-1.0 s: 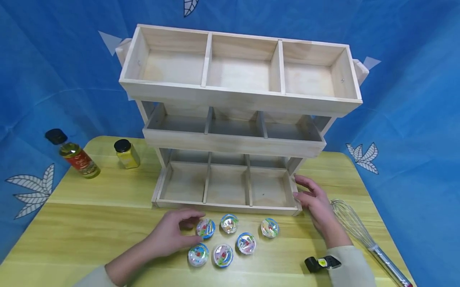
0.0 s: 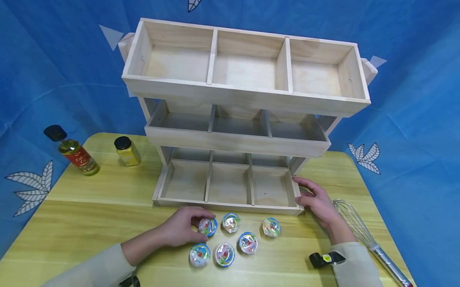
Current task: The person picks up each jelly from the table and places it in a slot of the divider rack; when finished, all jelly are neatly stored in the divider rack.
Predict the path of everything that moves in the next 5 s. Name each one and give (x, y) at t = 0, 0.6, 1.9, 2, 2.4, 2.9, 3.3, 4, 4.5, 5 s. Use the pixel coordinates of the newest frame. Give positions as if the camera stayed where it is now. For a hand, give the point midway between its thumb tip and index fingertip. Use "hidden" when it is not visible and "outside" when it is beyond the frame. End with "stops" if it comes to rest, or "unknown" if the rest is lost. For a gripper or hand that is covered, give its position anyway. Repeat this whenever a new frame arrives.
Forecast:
small jelly cup: (208, 227) (201, 223) (199, 168) (200, 168) (202, 170) stops
left hand: (213, 228) (208, 223) (202, 169) (202, 169) (203, 173) (204, 175) (201, 174) (186, 180) (198, 230) (200, 255)

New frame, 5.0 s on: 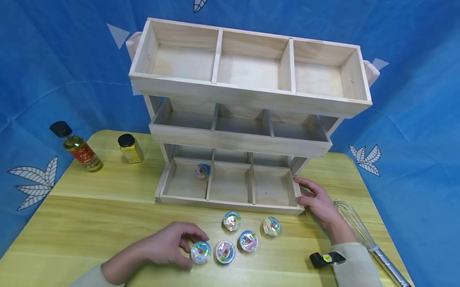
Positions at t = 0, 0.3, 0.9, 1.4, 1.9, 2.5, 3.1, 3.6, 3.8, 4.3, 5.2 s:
small jelly cup: (201, 253) (201, 253) (200, 247) (195, 223) (193, 188) (195, 184) (198, 189) stops
left hand: (201, 252) (201, 254) (203, 248) (199, 223) (197, 190) (199, 186) (200, 189) (202, 189) (201, 188) (197, 186) (227, 214)

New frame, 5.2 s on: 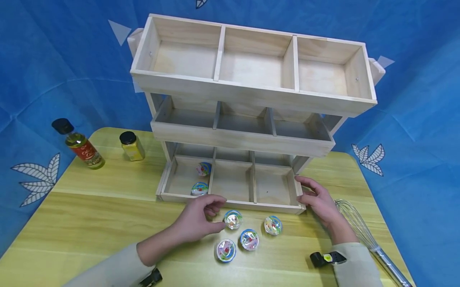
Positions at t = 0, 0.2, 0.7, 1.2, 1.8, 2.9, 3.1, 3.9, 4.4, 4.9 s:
small jelly cup: (233, 220) (233, 220) (233, 220) (233, 220) (232, 219) (244, 178) (245, 174) stops
left hand: (228, 212) (231, 216) (236, 220) (237, 220) (236, 219) (247, 179) (248, 175) (247, 174) (246, 173) (243, 173)

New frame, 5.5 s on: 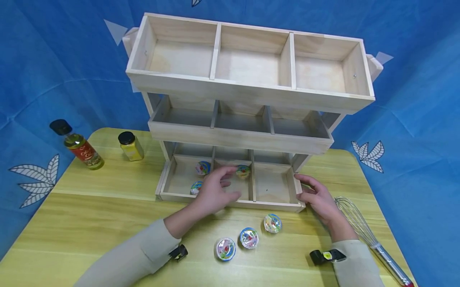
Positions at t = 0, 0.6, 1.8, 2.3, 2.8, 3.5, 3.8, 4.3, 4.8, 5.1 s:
small jelly cup: (225, 250) (225, 250) (226, 249) (225, 248) (228, 236) (238, 193) (241, 187) (242, 190) (244, 194) (244, 193)
left hand: (240, 181) (232, 215) (229, 251) (229, 251) (232, 237) (241, 195) (244, 187) stops

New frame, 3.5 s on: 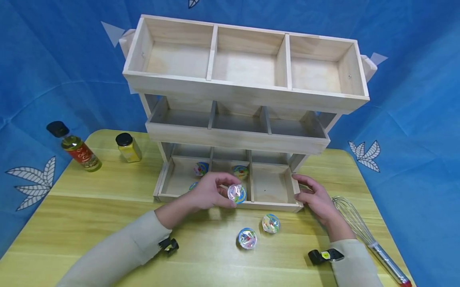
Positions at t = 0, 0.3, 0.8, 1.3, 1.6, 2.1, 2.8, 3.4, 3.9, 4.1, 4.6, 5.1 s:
small jelly cup: (247, 238) (247, 238) (247, 238) (247, 238) (247, 238) (247, 238) (247, 238) (247, 238) (247, 238) (247, 239) (249, 235) (258, 218)
left hand: (239, 195) (242, 187) (244, 190) (242, 191) (243, 189) (241, 183) (243, 207) (249, 236) (252, 242) (252, 241) (254, 238) (263, 220)

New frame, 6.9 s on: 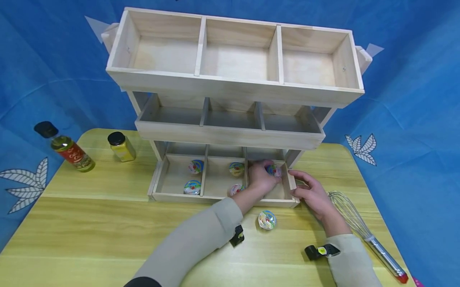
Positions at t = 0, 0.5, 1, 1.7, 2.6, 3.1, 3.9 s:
left hand: (279, 171) (278, 172) (280, 173) (272, 187) (268, 222) stops

